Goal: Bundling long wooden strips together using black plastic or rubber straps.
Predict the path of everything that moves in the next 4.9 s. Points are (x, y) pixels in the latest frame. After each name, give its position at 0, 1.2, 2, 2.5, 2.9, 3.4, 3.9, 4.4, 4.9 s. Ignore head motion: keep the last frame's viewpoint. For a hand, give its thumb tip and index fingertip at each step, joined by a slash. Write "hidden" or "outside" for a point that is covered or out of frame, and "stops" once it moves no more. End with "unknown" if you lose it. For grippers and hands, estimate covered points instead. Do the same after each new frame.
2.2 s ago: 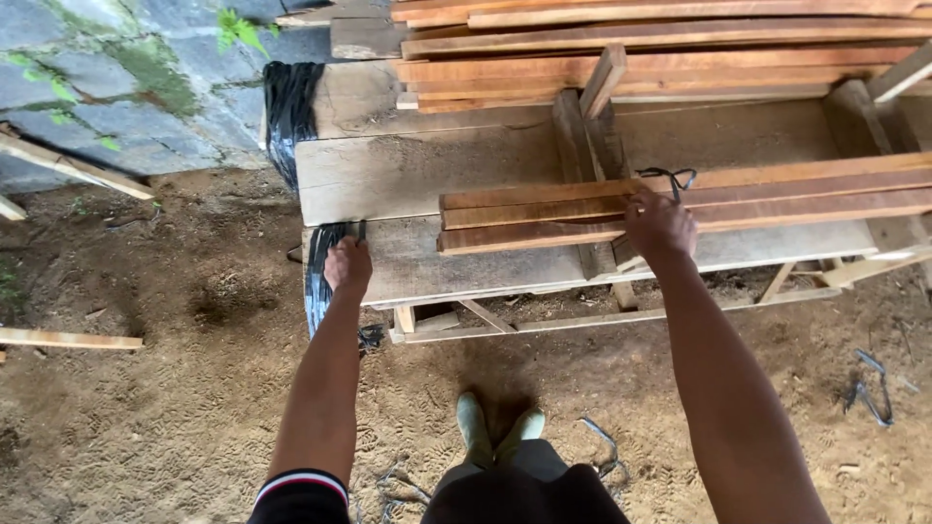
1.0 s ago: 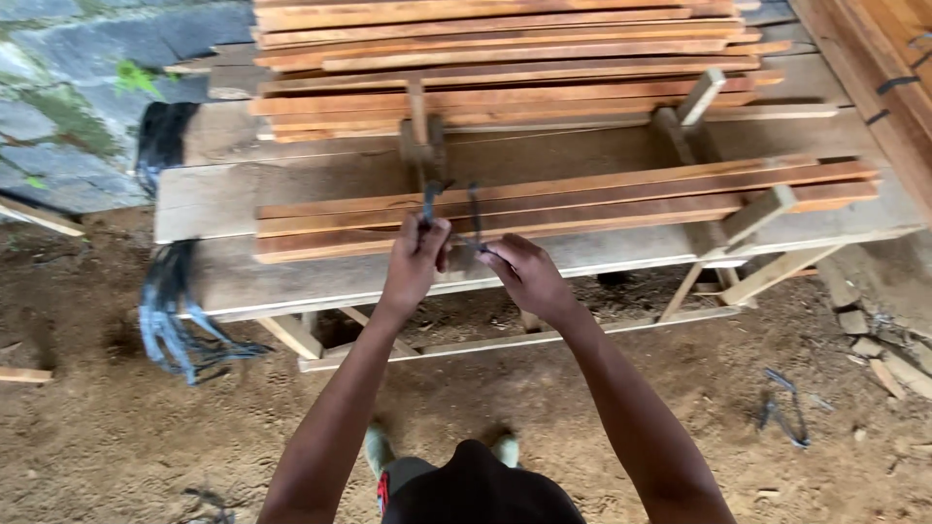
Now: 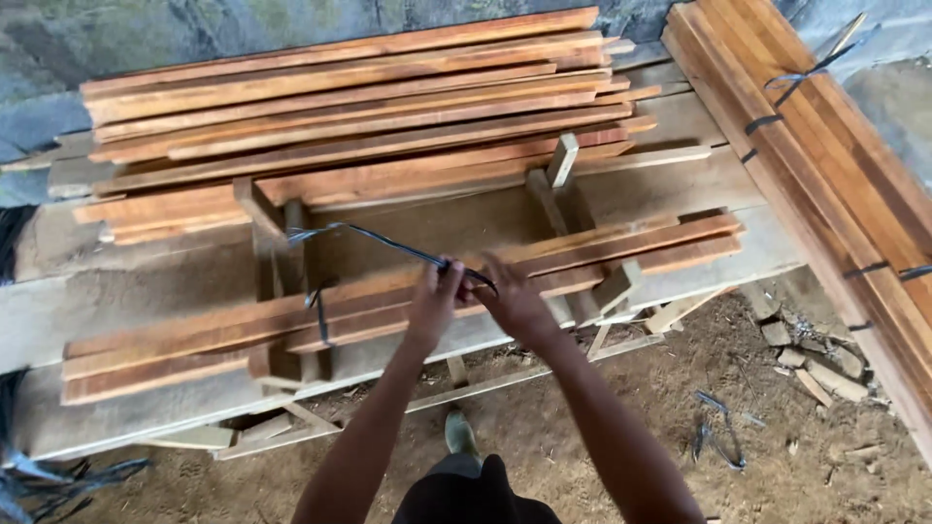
bundle of long wooden strips: (412, 301) (416, 289) (412, 287) (418, 279) stops
black plastic strap: (415, 253) (483, 216) (486, 218) (500, 238) (501, 249) (518, 256) (553, 258) (530, 270) (521, 269)
left hand: (458, 262)/(459, 268) (511, 301)/(486, 242) (508, 299)/(484, 244) (496, 323)/(503, 308) (495, 316)/(492, 309) (512, 313)/(517, 300) (519, 308)/(537, 293) (524, 325)/(530, 314) (523, 297)/(520, 301)
right hand: (473, 289)/(484, 256) (496, 218)/(503, 231) (502, 223)/(501, 223) (500, 232)/(512, 244) (498, 240)/(509, 251) (493, 231)/(492, 238) (520, 222)/(515, 226) (543, 246)/(543, 257) (529, 254)/(533, 257)

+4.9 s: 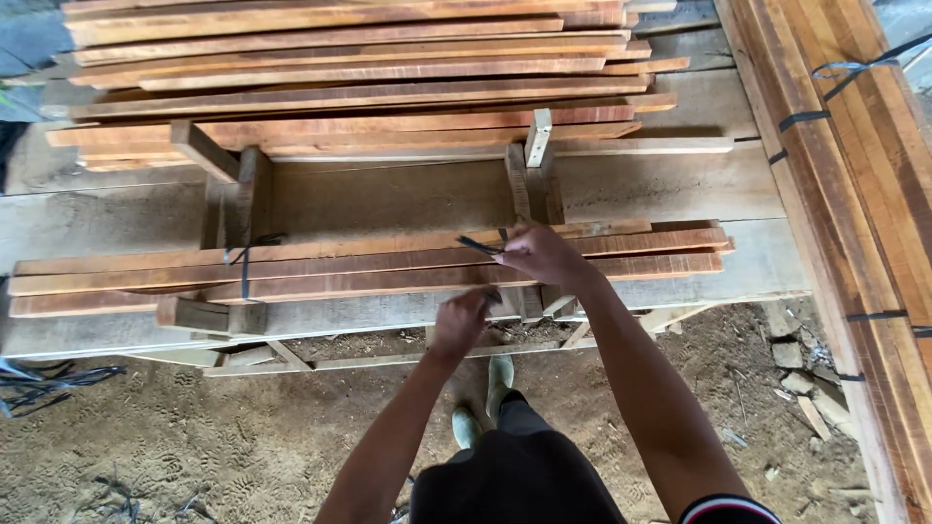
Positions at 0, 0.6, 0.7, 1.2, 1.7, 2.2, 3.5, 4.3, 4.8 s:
black plastic strap: (495, 272) (495, 248) stops
left hand: (494, 302)/(490, 305) (496, 241)/(493, 239) (497, 235)/(489, 234) (497, 220)/(490, 225) (498, 222)/(490, 228) (500, 235)/(491, 226) (491, 219)/(498, 236) stops
right hand: (502, 260)/(508, 263) (495, 221)/(495, 222) (495, 214)/(496, 215) (503, 205)/(502, 201) (502, 207)/(502, 221) (500, 210)/(498, 216) (503, 223)/(502, 213) (508, 215)/(506, 217) (501, 221)/(501, 210)

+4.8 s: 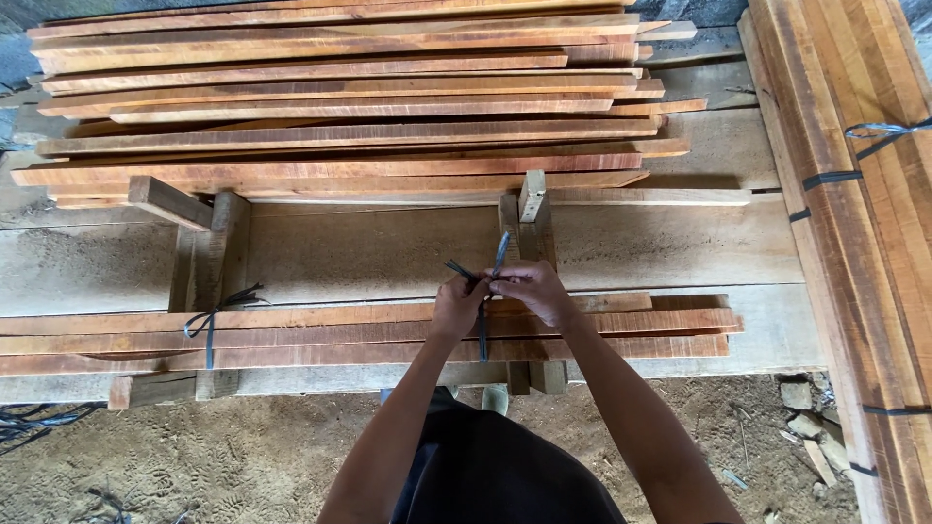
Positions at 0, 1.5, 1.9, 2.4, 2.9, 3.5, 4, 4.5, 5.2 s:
left hand: (489, 280)/(487, 295) (474, 316)/(469, 315) (478, 292)/(468, 316) (472, 260)/(494, 279) (471, 295)/(484, 325) (478, 313)/(479, 340) (460, 270)/(471, 301) (455, 305)/(473, 331) (456, 275)/(469, 304)
right hand: (491, 290)/(492, 275) (506, 265)/(515, 274) (484, 264)/(487, 279) (494, 241)/(476, 255) (481, 243)/(481, 247) (454, 281)/(454, 284) (454, 255)/(465, 270) (446, 277)/(456, 284) (452, 266)/(461, 279)

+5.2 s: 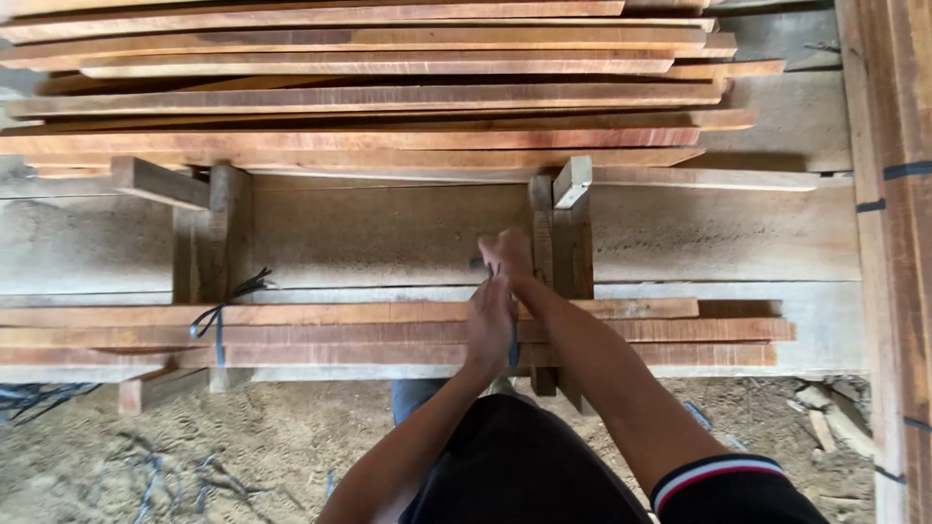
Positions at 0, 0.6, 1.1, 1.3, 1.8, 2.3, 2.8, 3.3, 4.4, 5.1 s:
black plastic strap: (511, 317) (504, 310) (511, 322) (510, 325) (505, 315) (505, 311) (511, 330) (510, 338) (524, 326) (519, 316)
left hand: (496, 270)/(509, 303) (505, 301)/(505, 333) (495, 275)/(501, 318) (498, 286)/(504, 322) (503, 298)/(504, 328) (497, 295)/(503, 326) (497, 270)/(498, 285) (488, 265)/(499, 293) (520, 301)/(520, 302) (522, 304)/(513, 298)
right hand: (481, 246)/(491, 259) (470, 249)/(485, 262) (474, 250)/(491, 266) (491, 238)/(494, 256) (473, 269)/(485, 276) (481, 241)/(491, 256) (536, 291)/(537, 308) (524, 342)/(506, 316) (556, 311)/(534, 279) (525, 299)/(515, 266)

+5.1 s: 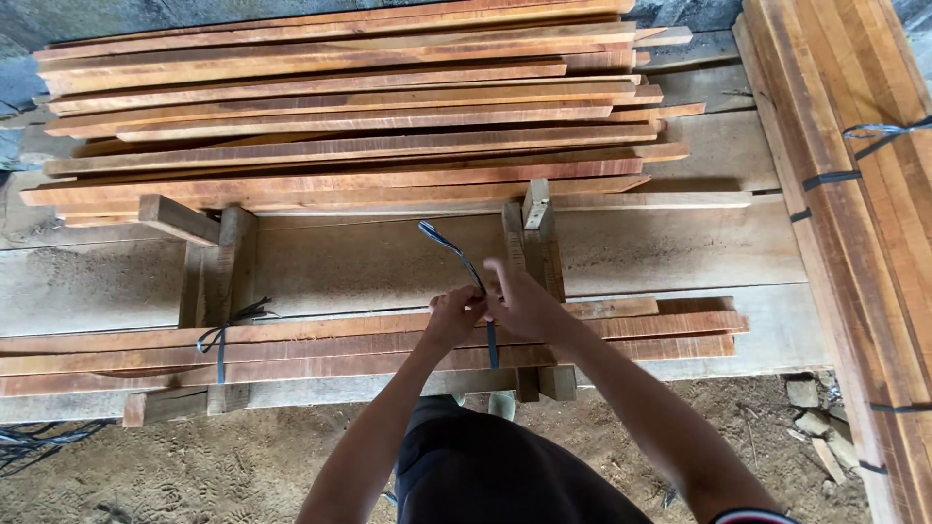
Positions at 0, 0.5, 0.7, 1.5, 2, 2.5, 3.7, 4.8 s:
left hand: (493, 305)/(485, 302) (488, 305)/(480, 303) (486, 310)/(477, 301) (484, 307)/(460, 310) (482, 303)/(469, 300) (489, 308)/(479, 303) (475, 305)/(473, 315) (481, 308)/(476, 325)
right hand: (491, 291)/(481, 264) (492, 314)/(486, 301) (490, 311)/(484, 299) (486, 303)/(487, 303) (488, 296)/(498, 306) (484, 289)/(489, 304) (463, 273)/(479, 277) (482, 273)/(486, 280)

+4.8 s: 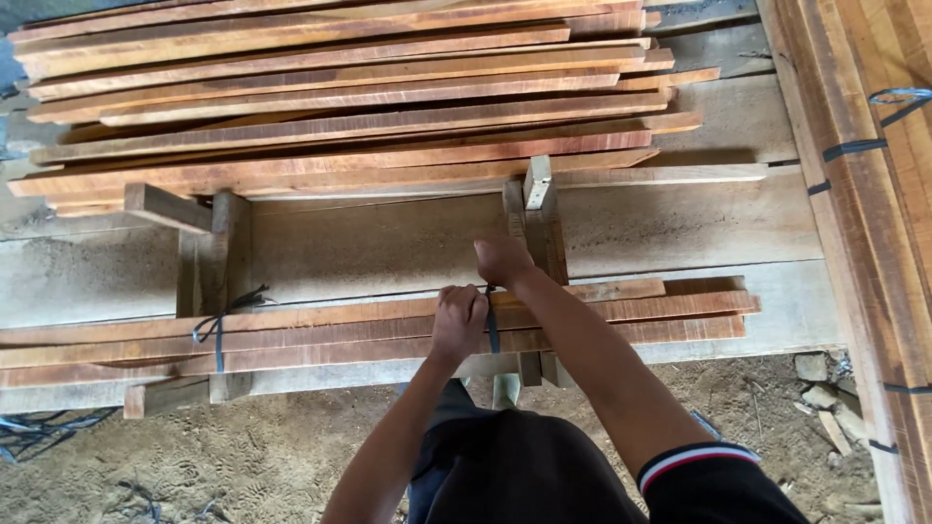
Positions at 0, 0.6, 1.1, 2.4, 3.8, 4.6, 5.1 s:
bundle of long wooden strips: (370, 332) (369, 331) (335, 335) (306, 337) (330, 295) stops
black plastic strap: (491, 310) (501, 329) hidden hidden hidden (493, 271) (493, 271)
left hand: (484, 292)/(479, 310) (422, 281)/(409, 301) (387, 294)/(376, 303) (290, 354)/(262, 294) (286, 309)/(264, 268) (298, 307)/(272, 268) (297, 310)/(269, 275)
right hand: (485, 256)/(489, 263) (459, 259)/(477, 270) (457, 260)/(467, 267) (431, 299)/(446, 273) (449, 293)/(457, 240) (403, 304)/(421, 265) (399, 308)/(425, 264)

